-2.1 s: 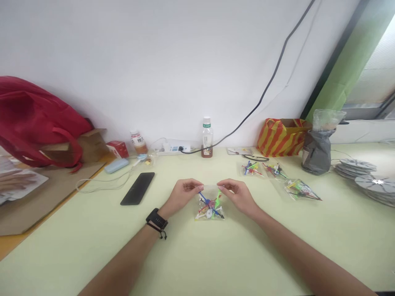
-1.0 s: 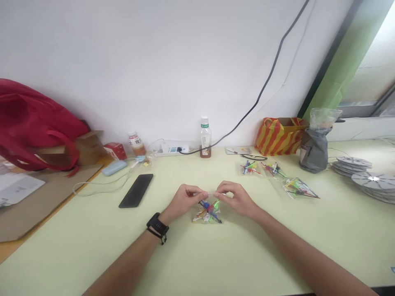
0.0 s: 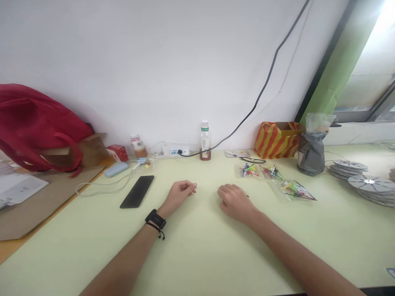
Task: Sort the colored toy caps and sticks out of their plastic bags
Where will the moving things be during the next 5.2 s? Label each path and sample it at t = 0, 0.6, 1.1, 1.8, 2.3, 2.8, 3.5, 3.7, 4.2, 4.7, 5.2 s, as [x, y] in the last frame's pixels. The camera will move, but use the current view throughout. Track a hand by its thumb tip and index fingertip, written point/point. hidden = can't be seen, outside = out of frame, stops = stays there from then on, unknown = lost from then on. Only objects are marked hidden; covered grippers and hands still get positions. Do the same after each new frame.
left hand: [198, 186]/[196, 191] [198, 187]/[196, 192] [198, 188]/[197, 193] [199, 188]/[197, 193] [199, 193]/[201, 187] [209, 212]/[208, 189] [211, 214]/[210, 185] [211, 215]/[210, 185] unknown
right hand: [226, 200]/[223, 202] [243, 185]/[244, 181] [254, 172]/[261, 168] [256, 171]/[262, 169] [226, 185]/[225, 171] [214, 204]/[213, 186] [212, 213]/[209, 185] unknown

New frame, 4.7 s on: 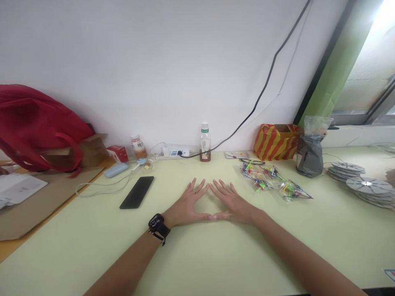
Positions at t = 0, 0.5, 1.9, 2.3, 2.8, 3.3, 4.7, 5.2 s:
clear plastic toy bag: [260, 184] [260, 184] [262, 185] [257, 186] [253, 187] [226, 205] [244, 156] hidden
yellow toy stick: hidden hidden hidden hidden hidden hidden [189, 206] [194, 182]

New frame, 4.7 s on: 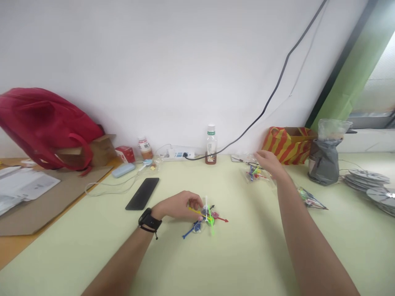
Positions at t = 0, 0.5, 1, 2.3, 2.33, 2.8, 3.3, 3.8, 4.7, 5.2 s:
yellow toy cap: hidden [195, 185] [189, 173] [187, 187] stops
yellow toy stick: [195, 211] [200, 187] [189, 172] [209, 188] stops
black toy cap: [206, 211] [206, 211] [206, 211] [211, 203] [211, 199] [208, 179] [201, 172] [200, 173] [194, 188] [194, 187]
black toy stick: [208, 210] [208, 210] [208, 210] [209, 202] [210, 199] [207, 183] [200, 169] [198, 174] [209, 187] [209, 187]
white toy cap: hidden hidden hidden hidden hidden [206, 193] [206, 193] [206, 193] [207, 195] [199, 177]
white toy stick: [206, 206] [206, 206] [206, 206] [206, 206] [206, 206] [206, 206] [206, 206] [206, 206] [203, 191] [199, 172]
left hand: [203, 218]/[203, 211] [197, 190]/[195, 187] [193, 179]/[191, 178] [193, 182]/[194, 180] [194, 181]/[194, 180] [206, 185]/[204, 178] [203, 176]/[200, 171] [202, 176]/[201, 174] [195, 190]/[195, 186] [201, 180]/[199, 178]
right hand: [254, 155]/[254, 155] [208, 175]/[206, 175] [191, 176]/[192, 173] [213, 202]/[213, 201] [213, 199]/[214, 198] [201, 181]/[205, 180] [199, 172]/[202, 168] [200, 177]/[200, 172] [209, 198]/[207, 194] [199, 177]/[201, 177]

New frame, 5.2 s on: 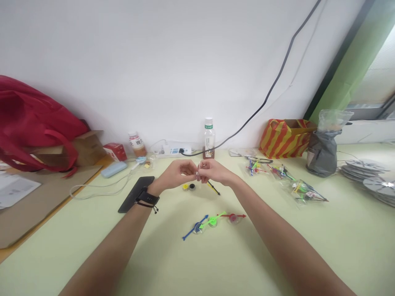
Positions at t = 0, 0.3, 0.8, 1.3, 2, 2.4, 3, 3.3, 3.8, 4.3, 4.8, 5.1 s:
black toy stick: [214, 188] [214, 188] [214, 188] [214, 188] [214, 188] [214, 188] [214, 188] [214, 188] [207, 191] [200, 190] stops
white toy cap: [197, 175] [193, 183] [184, 196] stops
white toy stick: [199, 170] [204, 179] [212, 191] [207, 189] [207, 189] [207, 189] [207, 189] [207, 189] [204, 191] [203, 193] stops
blue toy cap: [197, 227] [197, 227] [197, 227] [198, 227] [200, 190] [196, 169] [198, 172] [195, 179] [191, 189] [187, 189] [193, 184] [193, 176]
blue toy stick: [195, 228] [195, 228] [195, 228] [196, 226] [201, 190] [199, 172] [200, 176] [214, 180] [209, 188] [202, 190] stops
left hand: [200, 178]/[198, 175] [193, 200]/[191, 195] [188, 199]/[189, 186] [189, 191]/[189, 183] [187, 186]/[187, 179] [201, 174]/[199, 166] [202, 176]/[201, 176] [205, 192]/[202, 189] [197, 200]/[197, 193] [189, 194]/[193, 191] [192, 186]/[193, 184] [192, 176]/[190, 176]
right hand: [198, 174]/[200, 174] [211, 176]/[211, 176] [211, 191]/[208, 187] [200, 229]/[197, 224] [201, 198]/[203, 192] [195, 166]/[199, 168] [198, 175]/[199, 171] [210, 181]/[209, 177] [205, 190]/[206, 185] [201, 191]/[201, 186] [198, 183]/[197, 183] [194, 174]/[191, 176]

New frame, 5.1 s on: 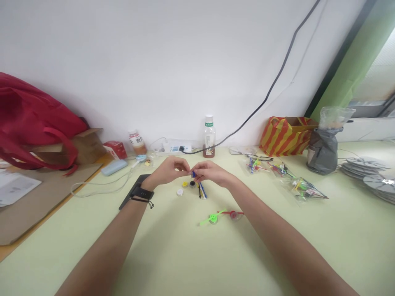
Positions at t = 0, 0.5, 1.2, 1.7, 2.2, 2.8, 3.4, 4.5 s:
blue toy cap: [193, 174] [193, 173] [192, 189] stops
green toy cap: [214, 218] [214, 218] [214, 218] [214, 218] [214, 218] [214, 218] [214, 218] [198, 172]
green toy stick: [212, 218] [212, 218] [212, 218] [212, 218] [212, 218] [212, 218] [212, 218] [198, 174]
left hand: [192, 174]/[190, 174] [187, 179]/[188, 172] [184, 193]/[186, 184] [186, 194]/[190, 181] [192, 193]/[194, 182] [193, 196]/[197, 178] [197, 196]/[201, 178] [201, 176]/[200, 171]
right hand: [194, 172]/[192, 174] [193, 173]/[194, 174] [205, 189]/[199, 180] [201, 190]/[195, 182] [197, 190]/[194, 183] [203, 187]/[199, 182] [201, 196]/[201, 186] [198, 173]/[200, 171]

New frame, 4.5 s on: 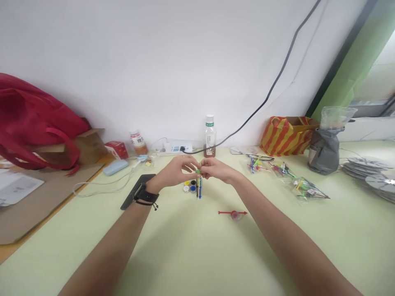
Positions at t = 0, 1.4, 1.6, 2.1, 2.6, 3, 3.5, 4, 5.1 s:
green toy cap: [199, 172] [186, 195] stops
green toy stick: [199, 174] [207, 184] stops
red toy cap: [235, 215] [238, 214] [237, 215] [205, 173] [203, 165] [199, 165] [200, 174] [194, 197] [193, 196]
red toy stick: [233, 213] [236, 212] [234, 212] [206, 175] [205, 168] [201, 167] [203, 177] [216, 179] [213, 182]
left hand: [202, 176]/[201, 171] [187, 196]/[185, 188] [189, 193]/[186, 187] [207, 179]/[204, 172] [204, 172]/[204, 167] [202, 167]/[202, 164] [202, 180]/[200, 180] [194, 202]/[197, 199] [195, 200]/[195, 193]
right hand: [199, 173]/[201, 171] [232, 221]/[229, 211] [230, 216]/[225, 211] [202, 166]/[205, 165] [201, 156]/[205, 158] [199, 164]/[200, 164] [200, 178]/[204, 178] [216, 183]/[213, 177] [217, 184]/[213, 184]

